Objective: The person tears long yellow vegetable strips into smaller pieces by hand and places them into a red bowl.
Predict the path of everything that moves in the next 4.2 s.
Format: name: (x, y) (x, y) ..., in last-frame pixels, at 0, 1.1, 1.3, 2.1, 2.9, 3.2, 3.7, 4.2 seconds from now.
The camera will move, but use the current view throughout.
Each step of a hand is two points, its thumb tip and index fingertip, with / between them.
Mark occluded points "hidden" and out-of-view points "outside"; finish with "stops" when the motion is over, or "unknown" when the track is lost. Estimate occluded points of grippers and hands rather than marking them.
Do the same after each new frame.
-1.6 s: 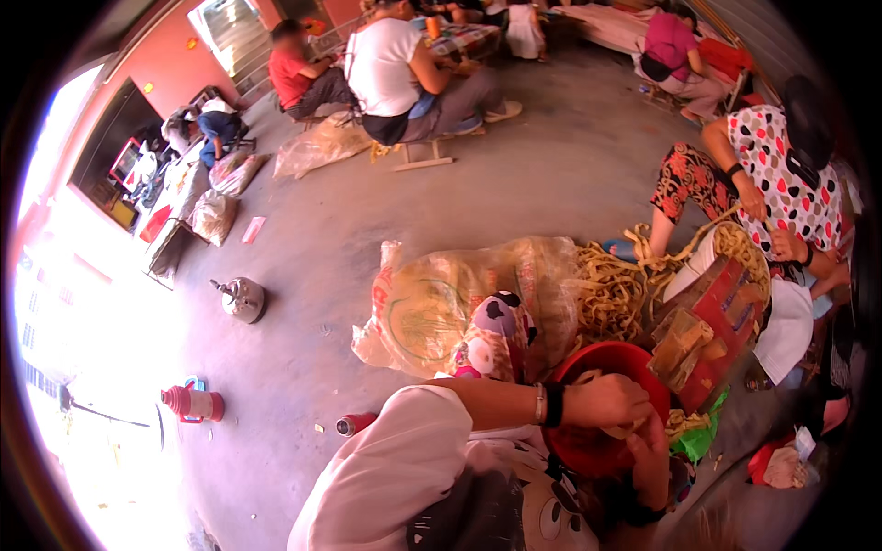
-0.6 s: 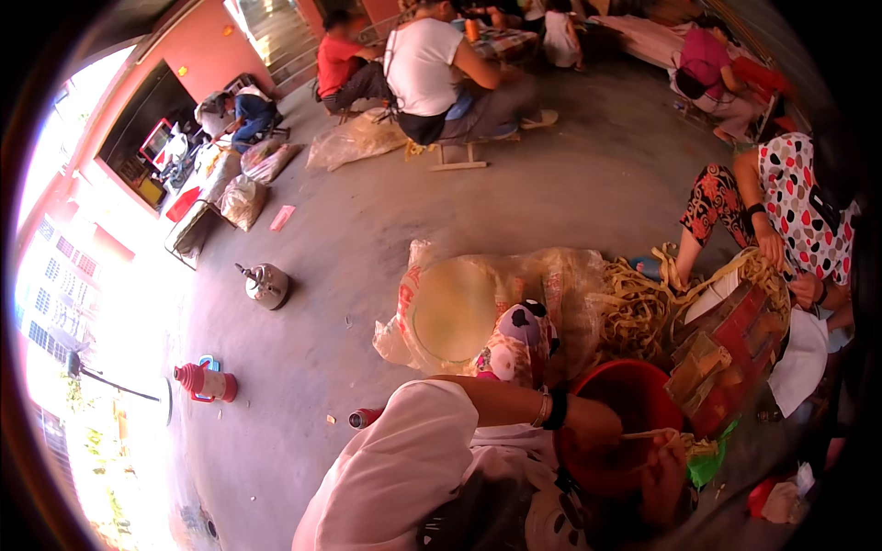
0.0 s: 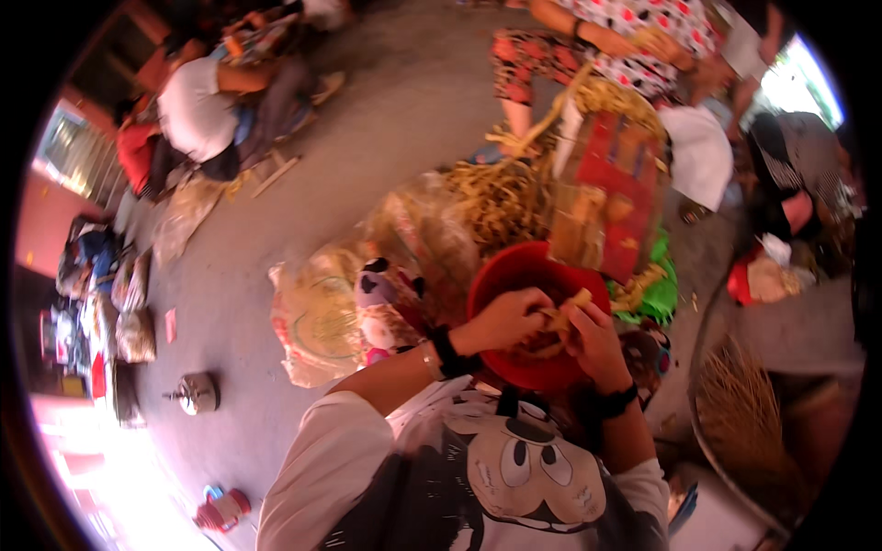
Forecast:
long yellow vegetable strip: (562, 317) (560, 329) (563, 325) (573, 337) (571, 302) (582, 318) (568, 313) (577, 325)
left hand: (564, 340)/(568, 333) (572, 345)/(565, 342) (564, 325)/(557, 333) (567, 330)/(562, 332) (567, 270)/(570, 263) (558, 286)/(569, 273) (566, 358)/(565, 348) (579, 339)/(584, 329)
right hand: (584, 330)/(576, 329) (583, 344)/(572, 337) (592, 344)/(582, 344) (583, 335)/(583, 345) (613, 283)/(613, 280) (617, 293)/(617, 293) (596, 334)/(585, 327) (599, 325)/(592, 323)

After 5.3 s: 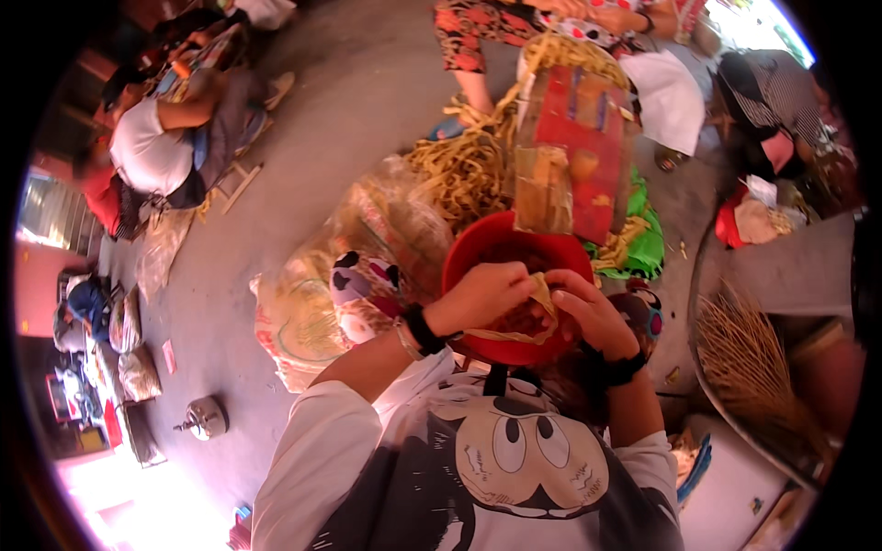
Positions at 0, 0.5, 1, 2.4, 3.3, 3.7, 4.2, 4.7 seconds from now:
long yellow vegetable strip: (547, 309) (557, 309) (572, 295) (549, 311) (538, 321) (545, 318) (557, 300) (556, 302)
left hand: (548, 307)/(540, 304) (541, 304)/(541, 306) (537, 286)/(532, 281) (542, 321)/(551, 312) (537, 315)/(542, 302) (542, 317)/(532, 316) (535, 306)/(532, 311) (523, 312)/(519, 309)
right hand: (577, 306)/(564, 301) (579, 317)/(574, 322) (583, 288)/(581, 292) (556, 316)/(547, 314) (550, 329)/(541, 323) (559, 321)/(544, 321) (583, 313)/(578, 326) (573, 315)/(570, 319)

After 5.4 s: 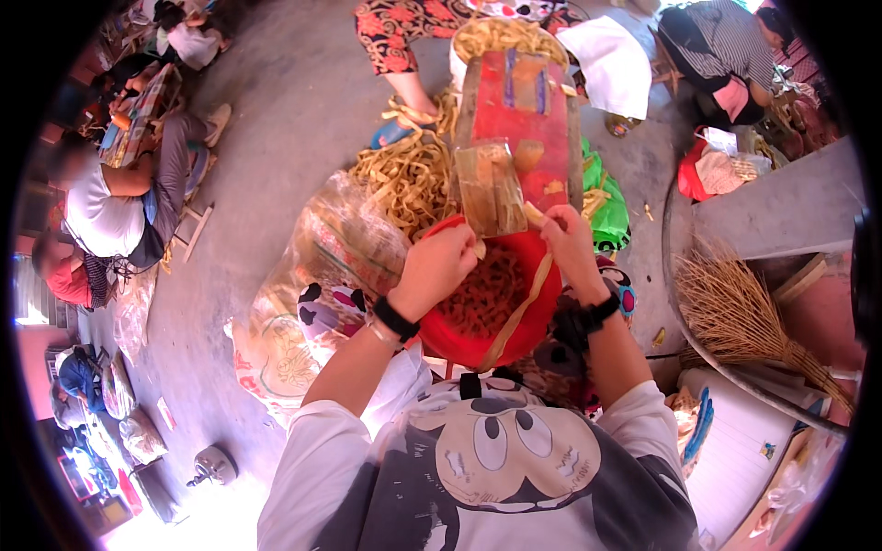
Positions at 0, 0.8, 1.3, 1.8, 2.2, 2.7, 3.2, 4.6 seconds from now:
long yellow vegetable strip: (539, 278) (509, 304) (509, 324) (500, 310) (501, 310) (534, 341) (521, 293) (508, 305)
left hand: (485, 264)/(483, 258) (498, 313)/(508, 306) (509, 334)/(523, 321) (503, 318)/(502, 307) (511, 329)/(511, 314) (501, 354)/(493, 364) (496, 312)/(498, 336) (489, 287)/(501, 270)
right hand: (556, 238)/(557, 238) (521, 321)/(516, 309) (528, 310)/(517, 317) (521, 321)/(512, 311) (531, 327)/(506, 317) (567, 339)/(561, 337) (543, 297)/(540, 297) (521, 301)/(516, 300)

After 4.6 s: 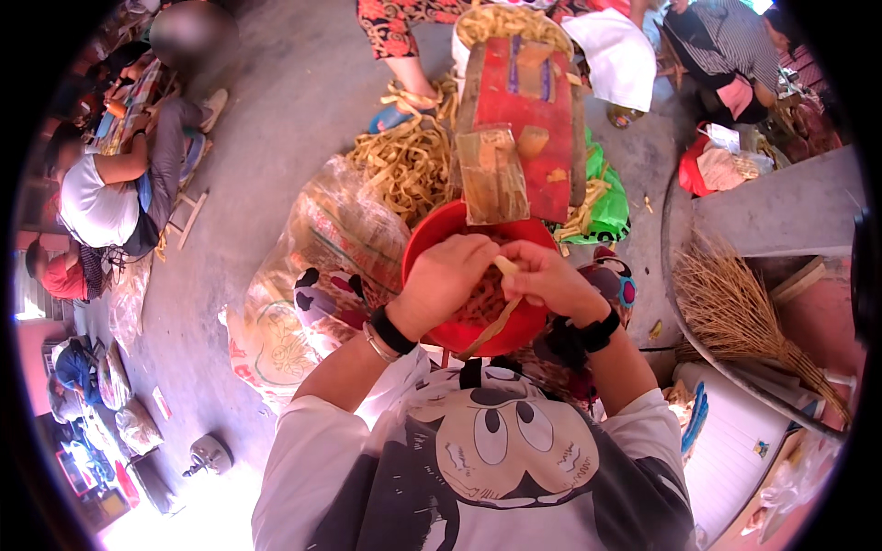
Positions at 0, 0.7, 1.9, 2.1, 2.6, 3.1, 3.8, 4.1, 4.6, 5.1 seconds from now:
long yellow vegetable strip: (510, 295) (510, 296) (514, 294) (519, 300) (513, 290) (520, 268) (501, 285) (557, 323) (492, 291) (504, 306)
left hand: (491, 275)/(503, 259) (511, 310)/(518, 307) (493, 308)/(491, 320) (497, 327)/(498, 337) (497, 305)/(492, 305) (491, 235)/(485, 228) (465, 277)/(476, 263) (482, 345)/(489, 336) (482, 299)/(493, 301) (508, 319)/(516, 310)
right hand: (523, 290)/(518, 289) (523, 301)/(513, 297) (540, 305)/(536, 310) (544, 300)/(542, 304) (527, 297)/(527, 300) (537, 237)/(534, 241) (538, 323)/(528, 327) (602, 344)/(581, 353) (508, 310)/(502, 305) (523, 310)/(510, 305)

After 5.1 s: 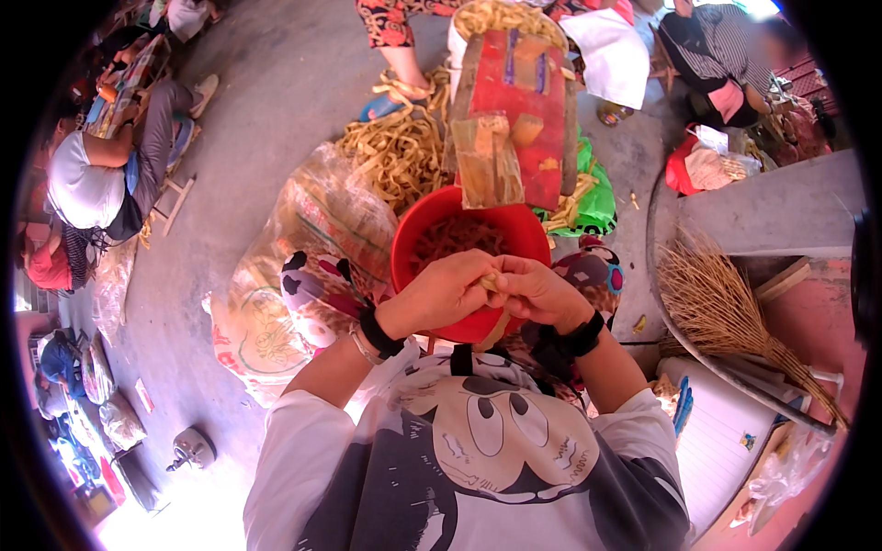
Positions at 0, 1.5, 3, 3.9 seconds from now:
long yellow vegetable strip: (493, 292) (503, 265) (507, 264) (507, 253)
left hand: (497, 305)/(505, 296) (479, 295)/(475, 300) (488, 284)/(487, 286) (492, 268)/(503, 236)
right hand: (513, 296)/(499, 292) (537, 278)/(532, 283) (532, 279)/(531, 281) (529, 255)/(525, 256)

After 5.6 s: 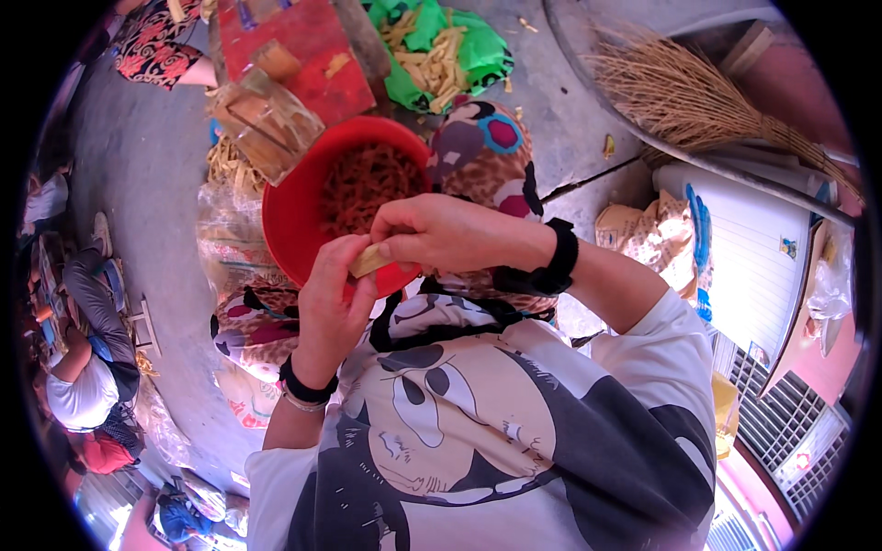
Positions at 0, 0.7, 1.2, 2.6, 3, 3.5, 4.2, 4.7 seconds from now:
long yellow vegetable strip: (369, 259) (339, 251) (333, 244) (361, 226) (369, 220) (368, 224) (366, 225) (361, 231)
left hand: (380, 297)/(377, 258) (324, 275)/(323, 254) (296, 269)/(293, 247) (346, 244)/(353, 223) (368, 242)/(373, 232) (379, 240)/(375, 233) (360, 254)/(371, 259) (367, 242)/(369, 244)
right hand: (399, 269)/(400, 265) (382, 268)/(373, 270) (389, 263)/(381, 268) (382, 235)/(363, 223) (386, 229)/(378, 233) (395, 243)/(387, 227) (414, 223)/(411, 223) (394, 232)/(397, 234)

